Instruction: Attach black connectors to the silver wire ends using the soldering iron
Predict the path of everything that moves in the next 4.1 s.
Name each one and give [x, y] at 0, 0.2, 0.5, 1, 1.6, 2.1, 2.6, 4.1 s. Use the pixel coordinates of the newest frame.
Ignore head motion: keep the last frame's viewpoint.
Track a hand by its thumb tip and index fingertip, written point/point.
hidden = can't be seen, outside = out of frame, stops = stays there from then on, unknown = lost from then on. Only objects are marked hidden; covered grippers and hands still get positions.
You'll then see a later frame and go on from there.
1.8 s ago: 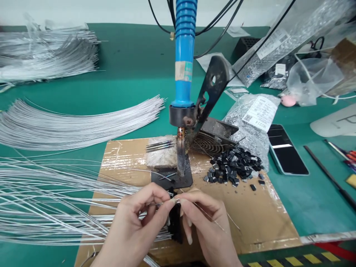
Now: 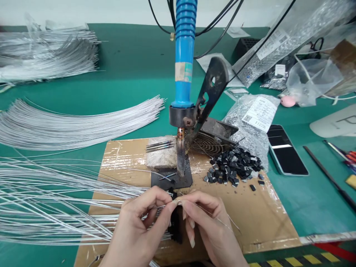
thin solder wire: [214, 217] [214, 217] [213, 218] [213, 220] [216, 221] [216, 223] [218, 222] [228, 207]
left hand: [172, 201]/[172, 215] [171, 200]/[172, 214] [171, 201]/[172, 215] [171, 202]/[172, 210] [171, 199]/[172, 208] [170, 201]/[172, 210] [170, 204]/[175, 210] [173, 199]/[173, 202]
right hand: [185, 201]/[177, 209] [185, 199]/[177, 207] [185, 199]/[178, 208] [185, 197]/[179, 209] [182, 199]/[177, 202] [181, 201]/[177, 206] [183, 202]/[179, 208] [230, 186]/[199, 189]

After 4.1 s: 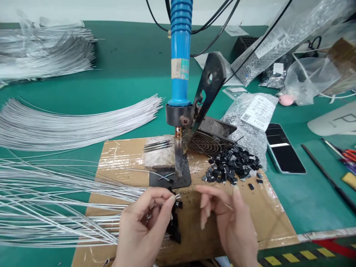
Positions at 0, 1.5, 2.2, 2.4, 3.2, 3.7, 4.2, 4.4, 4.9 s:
thin solder wire: [227, 206] [223, 232] [219, 232] [222, 237] [209, 220] [210, 217] [211, 219] [211, 220] [209, 218]
small bunch of silver wires: [155, 206] [159, 208] [160, 208] [159, 205] [157, 190] stops
small black connector: hidden [184, 202] [184, 201] [184, 198] [182, 182] stops
left hand: [171, 199]/[172, 202] [178, 204]/[177, 212] [182, 203]/[179, 210] [180, 199]/[177, 206] [173, 187]/[172, 194] [173, 182]/[173, 188] [171, 183]/[173, 189] [172, 181]/[173, 188] [174, 185]/[174, 191]
right hand: [228, 185]/[197, 188] [187, 196]/[179, 193] [188, 199]/[179, 195] [204, 199]/[188, 182] [196, 195]/[198, 211] [193, 193]/[198, 209] stops

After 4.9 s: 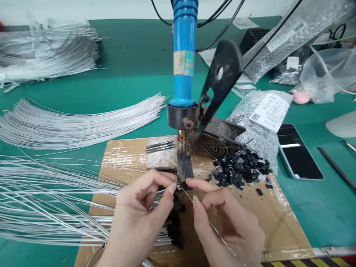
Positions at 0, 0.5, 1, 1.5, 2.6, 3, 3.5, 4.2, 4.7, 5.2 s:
thin solder wire: [213, 228] [210, 230] [209, 230] [209, 231] [208, 234] [208, 235] [208, 236] [209, 234] [235, 234] [265, 204]
small bunch of silver wires: [157, 192] [157, 193] [157, 193] [157, 194] [157, 195] [157, 195] [157, 196] [157, 196] [153, 198] hidden
small black connector: [184, 185] [184, 186] [184, 186] [184, 187] [183, 188] [183, 188] [184, 189] [183, 189] [174, 195] hidden
left hand: [176, 189]/[176, 195] [176, 186]/[179, 193] [176, 187]/[179, 194] [176, 187]/[179, 194] [175, 188]/[180, 196] [176, 189]/[181, 198] [173, 190]/[178, 199] [175, 190]/[180, 199] [164, 192]/[167, 199] [125, 146]/[124, 144]
right hand: [196, 200]/[200, 217] [197, 203]/[198, 220] [196, 203]/[197, 218] [197, 202]/[195, 218] [196, 203]/[192, 212] [197, 202]/[191, 213] [196, 201]/[189, 212] [194, 201]/[190, 211] [211, 189]/[210, 200] [270, 199]/[249, 195]

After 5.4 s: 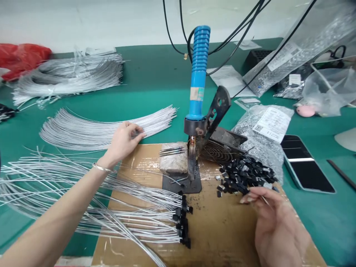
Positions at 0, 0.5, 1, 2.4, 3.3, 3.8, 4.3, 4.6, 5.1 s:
thin solder wire: [266, 202] [261, 201] hidden [224, 231] [226, 227] [228, 227] stops
small bunch of silver wires: hidden [128, 133] [103, 192] [173, 213] [171, 208] stops
left hand: [144, 134]/[143, 134] [134, 130]/[132, 131] [125, 196]/[118, 213] [186, 210]/[186, 226] [186, 204]/[184, 219] [184, 203]/[181, 217] [188, 204]/[187, 221] [189, 206]/[187, 222] [188, 204]/[186, 219]
right hand: [280, 201]/[257, 193] [268, 195]/[248, 193] [229, 211]/[216, 221] [199, 208]/[200, 230] [196, 207]/[191, 205] [195, 207]/[190, 212] [195, 206]/[192, 215] stops

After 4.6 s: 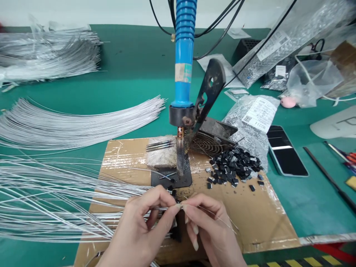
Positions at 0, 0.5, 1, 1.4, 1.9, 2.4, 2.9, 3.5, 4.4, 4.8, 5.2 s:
thin solder wire: [220, 220] [219, 219] [216, 218] [214, 221] [214, 220] [215, 221] [220, 216] [215, 221] [232, 226] [232, 225] [237, 223]
small black connector: [209, 186] [209, 186] [209, 186] [209, 186] [209, 186] [209, 186] [209, 186] [209, 186] [209, 178] [204, 181] [198, 195]
left hand: [178, 202]/[177, 219] [177, 201]/[175, 217] [175, 201]/[175, 216] [174, 201]/[176, 217] [174, 198]/[174, 209] [173, 201]/[176, 210] [174, 203]/[177, 216] [174, 200]/[176, 207] stops
right hand: [185, 204]/[182, 212] [187, 204]/[181, 210] [186, 201]/[180, 210] [187, 202]/[181, 210] [187, 200]/[179, 203] [184, 203]/[179, 207] [185, 203]/[183, 213] [187, 200]/[180, 204] [212, 185]/[208, 184] [209, 183]/[205, 184] [201, 193]/[195, 192]

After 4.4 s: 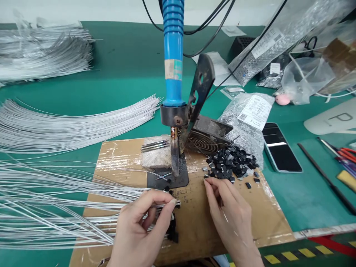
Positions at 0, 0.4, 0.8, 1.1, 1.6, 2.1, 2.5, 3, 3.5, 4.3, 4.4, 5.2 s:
thin solder wire: [229, 225] [229, 223] [234, 222] [226, 224] [224, 227] [218, 224] [208, 202] [210, 218] stops
small bunch of silver wires: [156, 207] [157, 207] [157, 207] [157, 207] [158, 211] [158, 209] [156, 201] [154, 194] [154, 189] [153, 185] stops
small black connector: [206, 177] [201, 180] [194, 195] [186, 200] [182, 205] [182, 203] [182, 194] [178, 188] [178, 182] stops
left hand: [169, 202]/[171, 205] [171, 202]/[173, 207] [170, 201]/[173, 205] [171, 204]/[172, 206] [177, 208]/[177, 215] [179, 204]/[178, 211] [175, 196]/[174, 202] [172, 190]/[171, 196] [171, 186]/[171, 193] [173, 180]/[172, 187] [172, 181]/[171, 187] [171, 183]/[172, 187]
right hand: [209, 184]/[205, 183] [206, 182]/[202, 183] [198, 193]/[191, 192] [188, 196]/[185, 200] [184, 201]/[178, 200] [186, 201]/[180, 196] [210, 196]/[200, 178] [203, 196]/[197, 210] [189, 191]/[196, 207] [190, 187]/[196, 203] stops

